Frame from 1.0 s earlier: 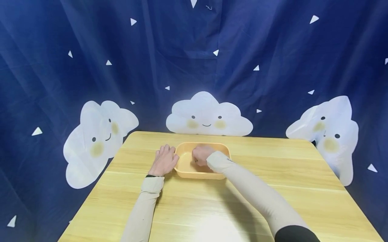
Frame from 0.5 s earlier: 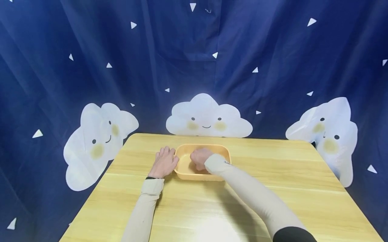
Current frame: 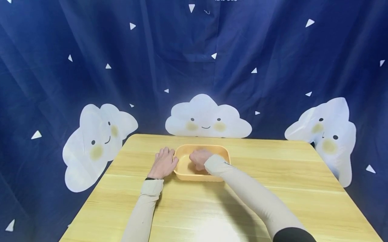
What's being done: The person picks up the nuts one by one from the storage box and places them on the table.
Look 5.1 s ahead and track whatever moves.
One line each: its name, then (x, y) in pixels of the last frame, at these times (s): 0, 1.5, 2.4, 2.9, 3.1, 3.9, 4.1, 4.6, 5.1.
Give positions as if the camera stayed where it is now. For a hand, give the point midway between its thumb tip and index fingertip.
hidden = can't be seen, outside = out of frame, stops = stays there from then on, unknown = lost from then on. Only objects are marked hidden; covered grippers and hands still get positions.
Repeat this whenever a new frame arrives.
right hand: (196, 165) (194, 168) (189, 163) (189, 163) (189, 163) (188, 162) (188, 163) (193, 162) (190, 160)

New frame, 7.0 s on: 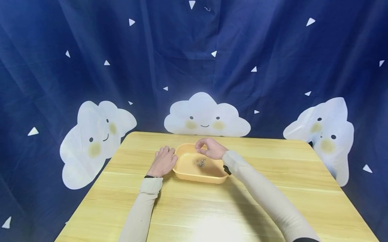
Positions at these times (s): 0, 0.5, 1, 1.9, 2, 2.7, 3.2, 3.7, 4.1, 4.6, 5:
small silver metal nut: (198, 151) (206, 149) (214, 149) (229, 151) (230, 151) (238, 161) (238, 166) stops
right hand: (195, 150) (204, 149) (211, 149) (227, 150) (229, 151) (237, 160) (238, 167) stops

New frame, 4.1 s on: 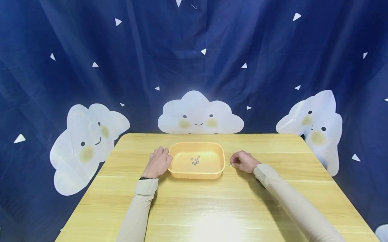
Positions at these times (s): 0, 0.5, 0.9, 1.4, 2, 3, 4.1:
right hand: (232, 166) (232, 166) (232, 166) (232, 166) (235, 152) (207, 147) (193, 159)

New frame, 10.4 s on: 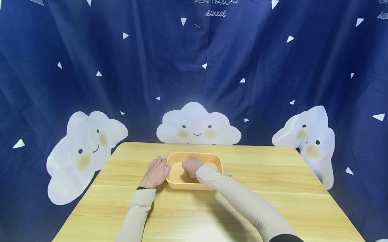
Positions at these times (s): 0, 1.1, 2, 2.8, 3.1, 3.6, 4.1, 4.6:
small silver metal nut: hidden hidden (195, 167) (203, 165) (209, 164) (215, 163) (221, 162) (226, 162)
right hand: (188, 173) (192, 171) (200, 167) (205, 168) (206, 168) (209, 166) (216, 165) (221, 165)

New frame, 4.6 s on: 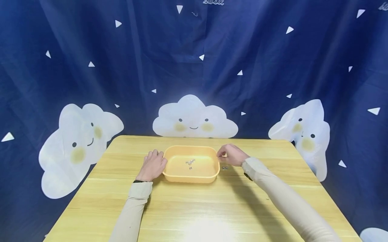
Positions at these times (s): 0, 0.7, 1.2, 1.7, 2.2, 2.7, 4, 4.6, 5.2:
small silver metal nut: (222, 156) (229, 163) (229, 167) stops
right hand: (217, 159) (227, 164) (229, 169) (230, 170) (230, 169) (229, 169) (229, 170) (232, 158) (221, 151)

